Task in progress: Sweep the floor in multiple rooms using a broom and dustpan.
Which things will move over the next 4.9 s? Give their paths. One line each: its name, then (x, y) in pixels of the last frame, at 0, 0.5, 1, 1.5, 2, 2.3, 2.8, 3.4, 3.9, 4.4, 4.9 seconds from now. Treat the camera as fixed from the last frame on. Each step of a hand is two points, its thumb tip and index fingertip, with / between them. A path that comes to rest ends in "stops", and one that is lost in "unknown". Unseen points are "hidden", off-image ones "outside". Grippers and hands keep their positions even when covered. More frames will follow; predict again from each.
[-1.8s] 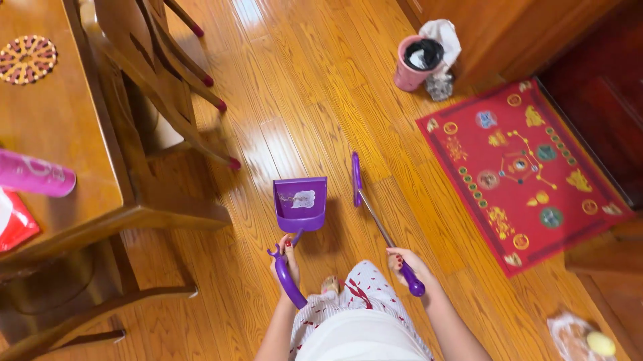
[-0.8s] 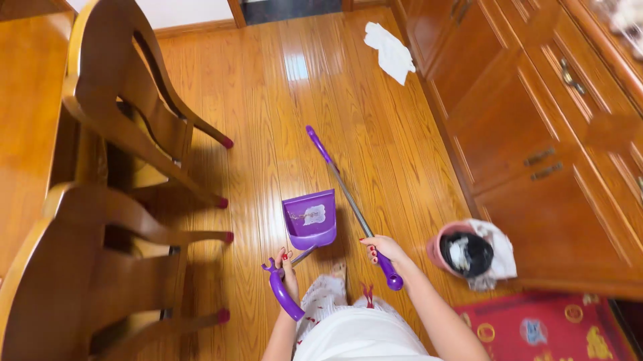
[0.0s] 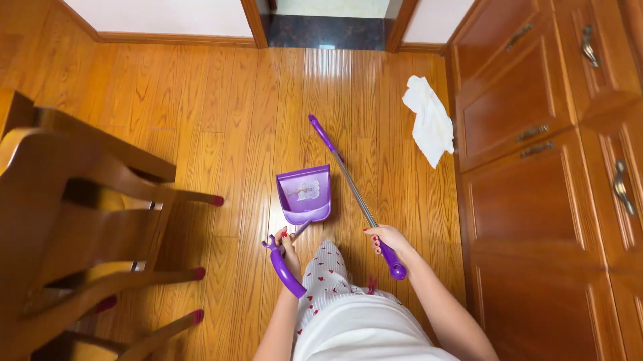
purple broom with metal handle: (352, 186) (351, 61) outside outside outside outside outside outside outside outside outside
purple long-handled dustpan: (304, 203) (305, 128) (309, 74) (308, 65) (320, 40) (322, 26) (320, 18) (321, 5) outside (295, 3) (295, 17)
left hand: (285, 237)/(286, 230) (294, 104)/(294, 101) (300, 24)/(300, 24) (302, 1)/(302, 4) outside outside outside outside outside outside outside
right hand: (366, 231)/(372, 232) (367, 96)/(375, 96) outside outside outside outside outside outside outside outside outside

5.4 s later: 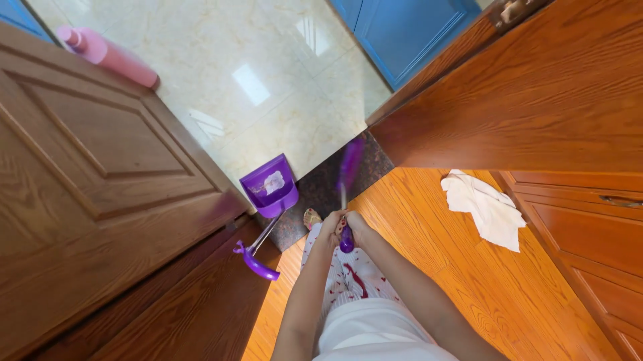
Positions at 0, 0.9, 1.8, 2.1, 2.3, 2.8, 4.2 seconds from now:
purple broom with metal handle: (344, 194) (337, 172) (324, 88) (357, 93) (342, 85) (305, 62) (304, 39)
left hand: (347, 211)/(345, 217) (348, 207)/(349, 212) (304, 129)/(310, 134) (304, 133)/(308, 138) (307, 117)/(312, 124) (294, 82)/(303, 91) (291, 56)/(292, 59)
right hand: (343, 212)/(345, 217) (347, 211)/(347, 219) (333, 134)/(334, 143) (341, 131)/(337, 135) (342, 118)/(344, 124) (299, 92)/(300, 98) (285, 46)/(284, 44)

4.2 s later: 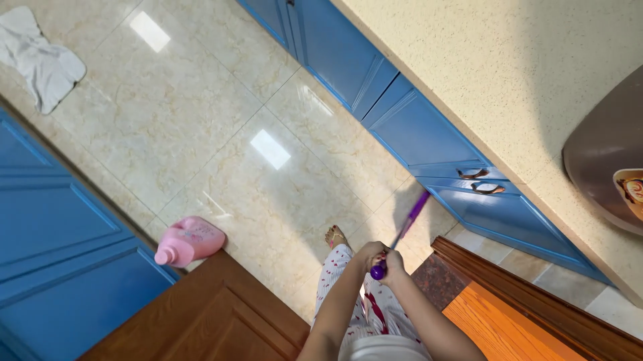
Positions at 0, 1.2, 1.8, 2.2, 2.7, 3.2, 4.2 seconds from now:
purple broom with metal handle: (399, 236) (294, 253) (291, 232) (308, 277) (291, 217) (321, 215) (222, 198)
left hand: (386, 251)/(388, 254) (324, 264)/(334, 261) (339, 264)/(339, 257) (341, 273)/(342, 262) (341, 242)/(341, 236) (334, 232)/(335, 226) (262, 195)/(261, 195)
right hand: (381, 245)/(383, 249) (341, 261)/(350, 271) (314, 205)/(317, 209) (334, 252)/(343, 253) (336, 216)/(346, 219) (343, 180)/(349, 187) (255, 197)/(264, 200)

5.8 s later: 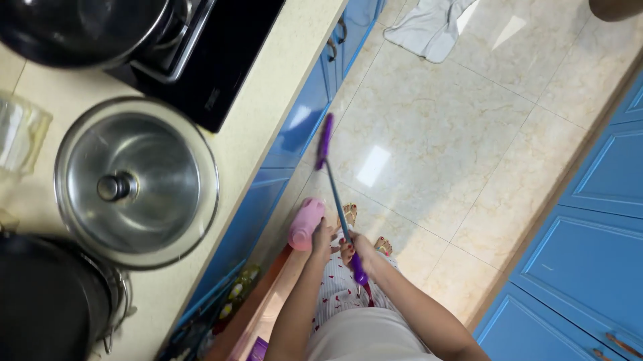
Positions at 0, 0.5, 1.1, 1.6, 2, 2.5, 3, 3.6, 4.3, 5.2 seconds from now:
purple broom with metal handle: (335, 194) (342, 182) (375, 159) (402, 122) (406, 108) (403, 95) (499, 86) outside outside outside
left hand: (324, 218)/(330, 221) (336, 204)/(340, 210) (344, 191)/(345, 199) (367, 154)/(364, 162) (373, 138)/(369, 145) (387, 125)/(382, 134) (445, 105)/(436, 118) outside outside outside
right hand: (346, 233)/(346, 239) (344, 219)/(341, 228) (366, 198)/(364, 205) (389, 161)/(387, 167) (426, 146)/(421, 145) (409, 135)/(408, 139) (478, 115)/(480, 124) outside outside outside

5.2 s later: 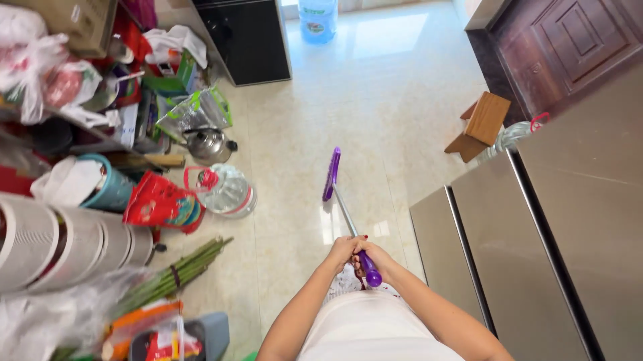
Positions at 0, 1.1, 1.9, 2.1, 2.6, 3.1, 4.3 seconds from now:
purple broom with metal handle: (345, 213) outside outside outside outside outside outside
left hand: (364, 237)/(359, 246) (378, 8)/(377, 15) outside outside outside outside outside
right hand: (355, 249)/(357, 253) (373, 5)/(372, 7) outside outside outside outside outside

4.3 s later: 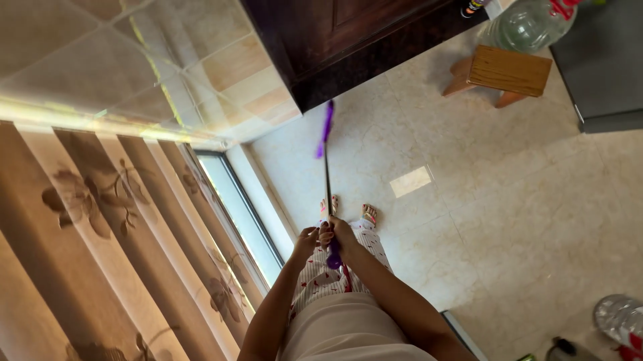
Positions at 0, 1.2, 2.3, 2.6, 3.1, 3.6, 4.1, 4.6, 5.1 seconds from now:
purple broom with metal handle: (328, 183) (407, 151) (429, 152) (416, 138) (441, 183) (483, 182) (522, 213) (573, 163) outside
left hand: (318, 229)/(318, 228) (345, 175)/(340, 176) (348, 150)/(344, 153) (346, 145)/(342, 148) (384, 166)/(381, 167) (428, 201)/(423, 201) (467, 196)/(459, 198) (524, 145)/(512, 150) (550, 111)/(536, 118)
right hand: (332, 215)/(329, 224) (398, 182)/(400, 191) (427, 192)/(425, 194) (380, 172)/(374, 174) (434, 221)/(435, 232) (458, 224)/(456, 232) (507, 243)/(498, 241) (573, 203)/(572, 201) (619, 126)/(623, 123)

